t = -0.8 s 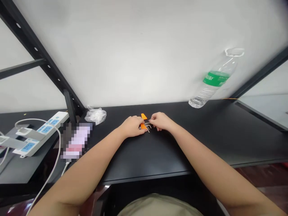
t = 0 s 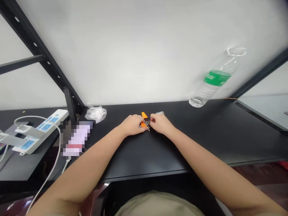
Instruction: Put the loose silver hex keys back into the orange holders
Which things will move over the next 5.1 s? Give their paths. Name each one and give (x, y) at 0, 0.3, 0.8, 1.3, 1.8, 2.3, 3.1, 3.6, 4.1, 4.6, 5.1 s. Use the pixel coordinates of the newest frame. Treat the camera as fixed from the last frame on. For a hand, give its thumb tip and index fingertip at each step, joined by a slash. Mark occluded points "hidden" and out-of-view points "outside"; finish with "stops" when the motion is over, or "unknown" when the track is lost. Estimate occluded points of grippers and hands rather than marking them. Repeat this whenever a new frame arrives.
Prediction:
orange hex key holder: (143, 125) (143, 124) (143, 125) (142, 125) (142, 124) (142, 124) (141, 123) (141, 124) (140, 125) (134, 125) (134, 126)
bunch of silver hex keys: (147, 125) (147, 124) (147, 124) (146, 124) (146, 124) (146, 124) (146, 124) (145, 123) (144, 123) (140, 124) (141, 123)
left hand: (147, 129)/(143, 126) (147, 129)/(142, 126) (148, 129)/(142, 126) (146, 130)/(142, 125) (147, 129)/(142, 124) (147, 129)/(142, 124) (147, 130)/(142, 124) (144, 128)/(142, 125) (141, 128)/(143, 127) (133, 129)/(137, 126) (131, 131)/(136, 130)
right hand: (153, 123)/(153, 124) (153, 122)/(152, 122) (154, 122)/(151, 123) (153, 123)/(150, 123) (154, 121)/(151, 121) (154, 122)/(150, 123) (150, 124)/(147, 122) (147, 128)/(142, 129) (148, 127)/(143, 127) (148, 126)/(145, 127) (148, 125)/(148, 128)

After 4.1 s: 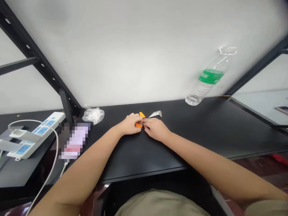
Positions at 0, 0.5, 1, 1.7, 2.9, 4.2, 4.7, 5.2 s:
orange hex key holder: (138, 125) (132, 125) (132, 126) hidden hidden (134, 114) (142, 115) (140, 115)
left hand: (139, 128)/(141, 127) (131, 130)/(135, 126) (129, 131)/(134, 130) (141, 124)/(143, 120) (141, 120)/(137, 117) (137, 117)/(137, 115) (144, 118)/(145, 112) (139, 120)/(142, 112)
right hand: (146, 127)/(141, 127) (146, 126)/(143, 127) (146, 125)/(146, 127) (149, 120)/(147, 121) (149, 121)/(146, 121) (151, 116)/(147, 117) (144, 120)/(145, 116) (145, 118)/(145, 118)

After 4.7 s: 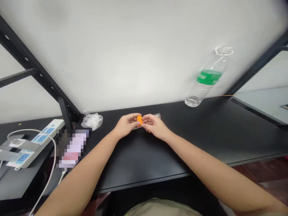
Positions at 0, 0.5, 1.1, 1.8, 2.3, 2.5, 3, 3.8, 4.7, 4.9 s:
orange hex key holder: (140, 120) (138, 119) (133, 117) (135, 118) (134, 118) (136, 120) (136, 120) (139, 120) (132, 117) (135, 119)
left hand: (142, 123)/(142, 116) (138, 125)/(140, 116) (133, 122)/(135, 113) (136, 123)/(138, 114) (135, 123)/(138, 114) (136, 124)/(139, 115) (138, 124)/(139, 117) (140, 124)/(141, 116) (133, 122)/(135, 113) (135, 124)/(138, 115)
right hand: (142, 125)/(143, 121) (143, 123)/(144, 123) (145, 130)/(144, 131) (148, 120)/(147, 122) (147, 120)/(147, 122) (148, 119)/(148, 121) (149, 119)/(149, 121) (144, 120)/(145, 121) (147, 126)/(147, 127) (147, 121)/(147, 121)

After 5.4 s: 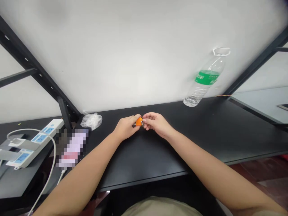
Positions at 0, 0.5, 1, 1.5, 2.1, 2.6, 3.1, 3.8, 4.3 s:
orange hex key holder: (139, 122) (130, 116) (132, 117) (134, 118) (139, 124) (132, 117) (129, 118) (132, 119) (136, 123)
silver hex key: hidden hidden (141, 131) (142, 122) (143, 122) hidden hidden hidden hidden
left hand: (139, 125)/(142, 118) (131, 120)/(132, 109) (133, 121)/(134, 110) (135, 124)/(137, 113) (139, 127)/(143, 118) (133, 122)/(135, 112) (130, 122)/(133, 112) (132, 123)/(135, 113) (136, 127)/(140, 119)
right hand: (143, 120)/(143, 119) (145, 127)/(142, 126) (147, 135)/(147, 133) (147, 125)/(146, 124) (144, 123)/(144, 123) (144, 125)/(142, 125) (146, 127)/(144, 128) (145, 127)/(145, 130) (146, 126)/(145, 126)

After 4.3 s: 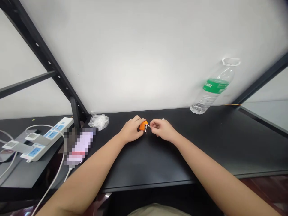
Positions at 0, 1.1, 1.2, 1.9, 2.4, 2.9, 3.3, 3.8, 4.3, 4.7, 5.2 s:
left hand: (142, 130)/(147, 122) (144, 131)/(149, 122) (144, 131)/(150, 122) (146, 132)/(151, 122) (143, 127)/(146, 119) (145, 128)/(148, 120) (143, 129)/(148, 121) (139, 124)/(142, 115) (140, 127)/(145, 117) (143, 129)/(146, 121) (143, 130)/(147, 122)
right hand: (152, 130)/(151, 129) (151, 122)/(152, 126) (151, 122)/(151, 126) (151, 123)/(150, 127) (152, 120)/(151, 124) (149, 125)/(151, 130) (148, 129)/(149, 130) (152, 129)/(149, 129) (156, 133)/(156, 134) (155, 125)/(152, 127) (155, 125)/(151, 127)

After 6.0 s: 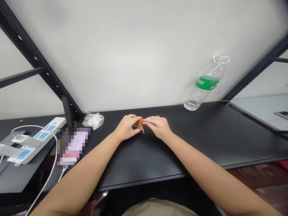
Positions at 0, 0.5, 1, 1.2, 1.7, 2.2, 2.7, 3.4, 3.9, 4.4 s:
orange hex key holder: (140, 124) (141, 124) (134, 119) (136, 122) (136, 122) (139, 124) (139, 124) (140, 125) (139, 125) (141, 127)
left hand: (140, 129)/(143, 119) (142, 128)/(145, 119) (136, 124)/(136, 114) (138, 125)/(138, 117) (137, 125)/(140, 117) (139, 128)/(142, 120) (139, 128)/(142, 119) (139, 129)/(142, 121) (138, 128)/(143, 121) (141, 130)/(145, 123)
right hand: (145, 123)/(142, 123) (144, 121)/(145, 121) (146, 126)/(143, 125) (147, 125)/(144, 126) (151, 127)/(150, 127) (150, 125)/(148, 126) (151, 124)/(148, 124) (151, 125)/(148, 126) (151, 124)/(148, 125) (146, 127)/(146, 126)

